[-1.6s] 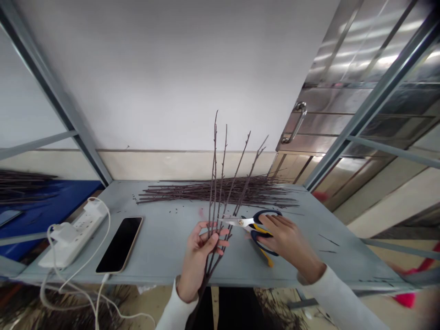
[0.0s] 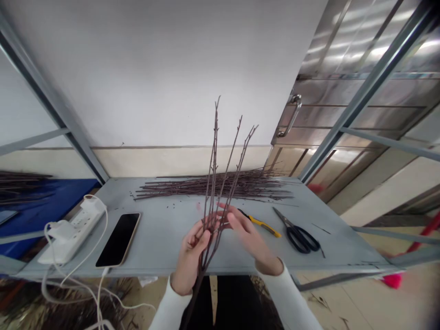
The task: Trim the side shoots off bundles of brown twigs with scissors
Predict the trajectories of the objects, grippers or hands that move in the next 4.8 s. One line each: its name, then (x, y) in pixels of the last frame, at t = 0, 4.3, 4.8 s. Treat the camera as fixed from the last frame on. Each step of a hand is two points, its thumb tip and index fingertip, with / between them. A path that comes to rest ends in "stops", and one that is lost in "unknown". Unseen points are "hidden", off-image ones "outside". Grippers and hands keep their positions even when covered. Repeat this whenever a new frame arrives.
right hand: (228, 213)/(219, 207) (194, 320)/(191, 324) (196, 320)/(194, 326)

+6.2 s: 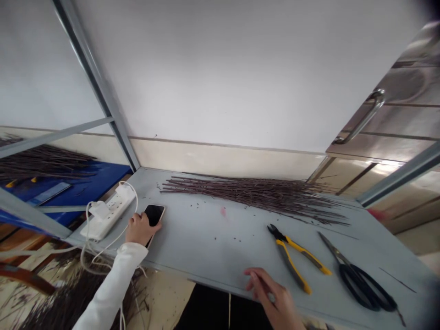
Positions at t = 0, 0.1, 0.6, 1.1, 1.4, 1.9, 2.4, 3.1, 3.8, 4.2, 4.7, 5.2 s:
forked brown twig branch: hidden hidden hidden hidden hidden hidden hidden (257, 180) (296, 167) (303, 162) (291, 181) (263, 219)
left hand: (158, 221)/(144, 216) (158, 221)/(145, 216) (137, 226)/(139, 222) unknown
right hand: (251, 279)/(244, 277) (252, 275)/(245, 274) (269, 200)/(266, 193) (273, 189)/(272, 191) (275, 186)/(273, 188) (215, 190)/(211, 185) (205, 187)/(203, 183) (213, 163)/(211, 161) (277, 135)/(272, 130) (285, 128)/(279, 123) (251, 154)/(246, 152) (213, 243)/(208, 251)

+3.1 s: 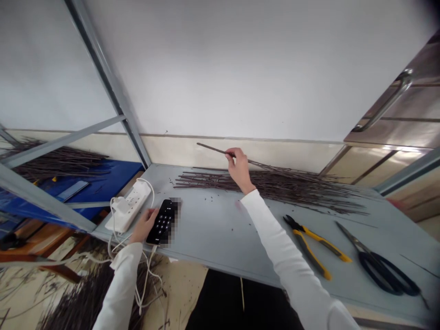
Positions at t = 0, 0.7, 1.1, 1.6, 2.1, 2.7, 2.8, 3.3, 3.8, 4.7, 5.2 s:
forked brown twig branch: (275, 171) (326, 155) (334, 150) (320, 169) (284, 209) (291, 227) (298, 222) (329, 226) (333, 230) (298, 213) (263, 207)
right hand: (228, 155)/(225, 155) (305, 122)/(298, 118) (314, 115)/(307, 110) (275, 144)/(269, 142) (234, 233)/(229, 241) (263, 257)/(254, 254) (295, 246)/(286, 236) (329, 237)/(288, 223) (316, 243)/(284, 228) (286, 240)/(268, 228) (246, 240)/(243, 237)

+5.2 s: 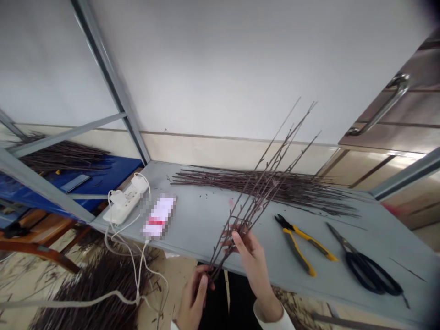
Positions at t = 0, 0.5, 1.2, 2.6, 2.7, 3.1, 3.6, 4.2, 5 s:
forked brown twig branch: (253, 204) (249, 207) (260, 211) (259, 194) (251, 199) (251, 189) (246, 190) (254, 203) (241, 200)
bent brown twig offshoot: hidden hidden hidden hidden hidden hidden hidden (262, 193) (251, 191)
left hand: (206, 276)/(210, 269) (203, 254)/(210, 261) (225, 256)/(229, 262) (219, 277)/(218, 293) (216, 278)/(217, 295) (217, 261)/(222, 268) (224, 244)/(228, 244) (226, 250)/(231, 251) (218, 247)/(221, 256)
right hand: (233, 233)/(232, 232) (230, 240)/(227, 230) (248, 237)/(237, 235) (254, 229)/(250, 220) (246, 230)/(242, 223) (239, 231)/(239, 226) (249, 230)/(257, 219) (253, 219)/(252, 221) (244, 214)/(243, 217)

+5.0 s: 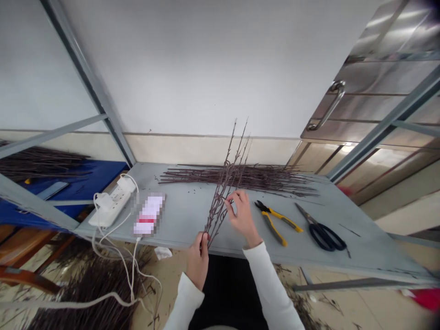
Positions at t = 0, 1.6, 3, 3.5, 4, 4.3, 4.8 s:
forked brown twig branch: (225, 191) (234, 201) hidden hidden (228, 185) (245, 181) (244, 180)
bent brown twig offshoot: (232, 182) (247, 190) hidden hidden hidden hidden hidden
left hand: (207, 234)/(211, 242) (210, 250)/(217, 255) unknown
right hand: (228, 202)/(227, 205) (249, 205)/(254, 215) unknown

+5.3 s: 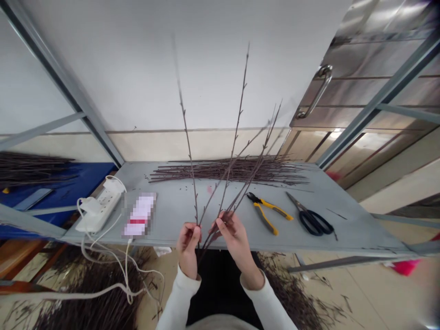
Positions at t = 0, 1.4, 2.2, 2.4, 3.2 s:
forked brown twig branch: (223, 188) (219, 204) (221, 214) (218, 214) (219, 217)
left hand: (198, 227)/(198, 233) (197, 238)/(197, 239) (226, 177)/(226, 174) (222, 177)/(223, 174) (209, 171)/(209, 168)
right hand: (218, 220)/(219, 220) (213, 215)/(213, 214) (213, 223)/(214, 220) (209, 224)/(213, 220) (215, 222)/(219, 224)

